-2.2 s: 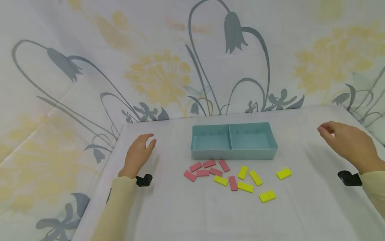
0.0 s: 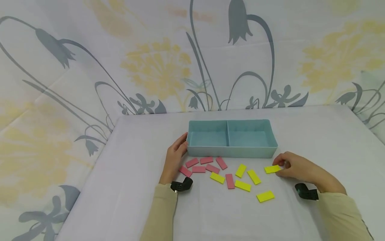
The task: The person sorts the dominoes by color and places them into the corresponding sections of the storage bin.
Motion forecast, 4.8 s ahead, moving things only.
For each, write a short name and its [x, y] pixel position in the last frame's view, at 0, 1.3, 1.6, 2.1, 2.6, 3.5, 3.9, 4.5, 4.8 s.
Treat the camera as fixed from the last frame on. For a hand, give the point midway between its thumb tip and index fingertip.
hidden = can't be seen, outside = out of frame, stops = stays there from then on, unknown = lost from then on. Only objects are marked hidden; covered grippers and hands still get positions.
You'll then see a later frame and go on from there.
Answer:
yellow domino: [273, 169] [273, 159] [271, 160] [270, 159] [277, 154] [284, 145] [279, 142] [274, 139] [270, 138]
right hand: [275, 169] [275, 158] [273, 158] [273, 157] [280, 150] [287, 139] [285, 138] [279, 138] [275, 138]

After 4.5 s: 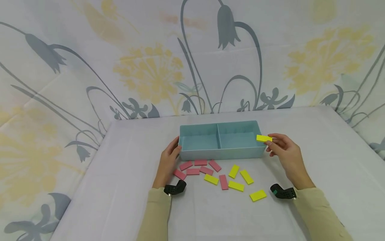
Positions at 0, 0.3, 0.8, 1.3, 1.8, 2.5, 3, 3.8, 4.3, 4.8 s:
yellow domino: [264, 139] [260, 138] [256, 140] [253, 141] [252, 144] [250, 146] stops
right hand: [269, 138] [266, 138] [262, 140] [258, 142] [257, 141] [258, 142] [257, 146] [252, 172] [256, 184] [257, 190]

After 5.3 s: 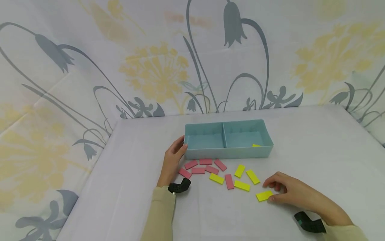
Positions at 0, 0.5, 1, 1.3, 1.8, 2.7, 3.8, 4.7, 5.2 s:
yellow domino: [265, 195] [265, 195] [265, 196] [265, 195] [264, 188] [250, 150] [254, 125] [256, 130] [256, 133]
right hand: [266, 192] [265, 192] [266, 195] [267, 195] [266, 189] [253, 151] [258, 125] [260, 128] [260, 130]

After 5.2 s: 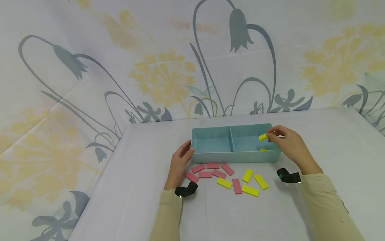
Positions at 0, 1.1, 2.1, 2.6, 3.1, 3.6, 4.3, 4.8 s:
right hand: [268, 134] [265, 134] [256, 136] [259, 144] [257, 155] [257, 166] [258, 178] [258, 181]

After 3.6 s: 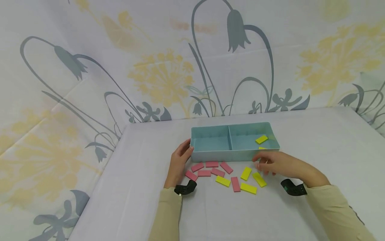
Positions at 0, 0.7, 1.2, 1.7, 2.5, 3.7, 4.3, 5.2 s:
yellow domino: [259, 179] [259, 179] [259, 178] [259, 177] [257, 178] [254, 172] [256, 163] [267, 140]
right hand: [255, 164] [256, 176] [256, 179] [257, 179] [260, 177] [257, 175] [257, 163] [268, 142]

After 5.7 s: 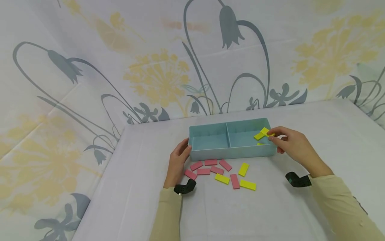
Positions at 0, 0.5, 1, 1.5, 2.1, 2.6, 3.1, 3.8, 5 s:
right hand: [268, 137] [267, 137] [265, 138] [266, 136] [264, 136] [257, 146] [256, 156] [253, 160] [248, 166]

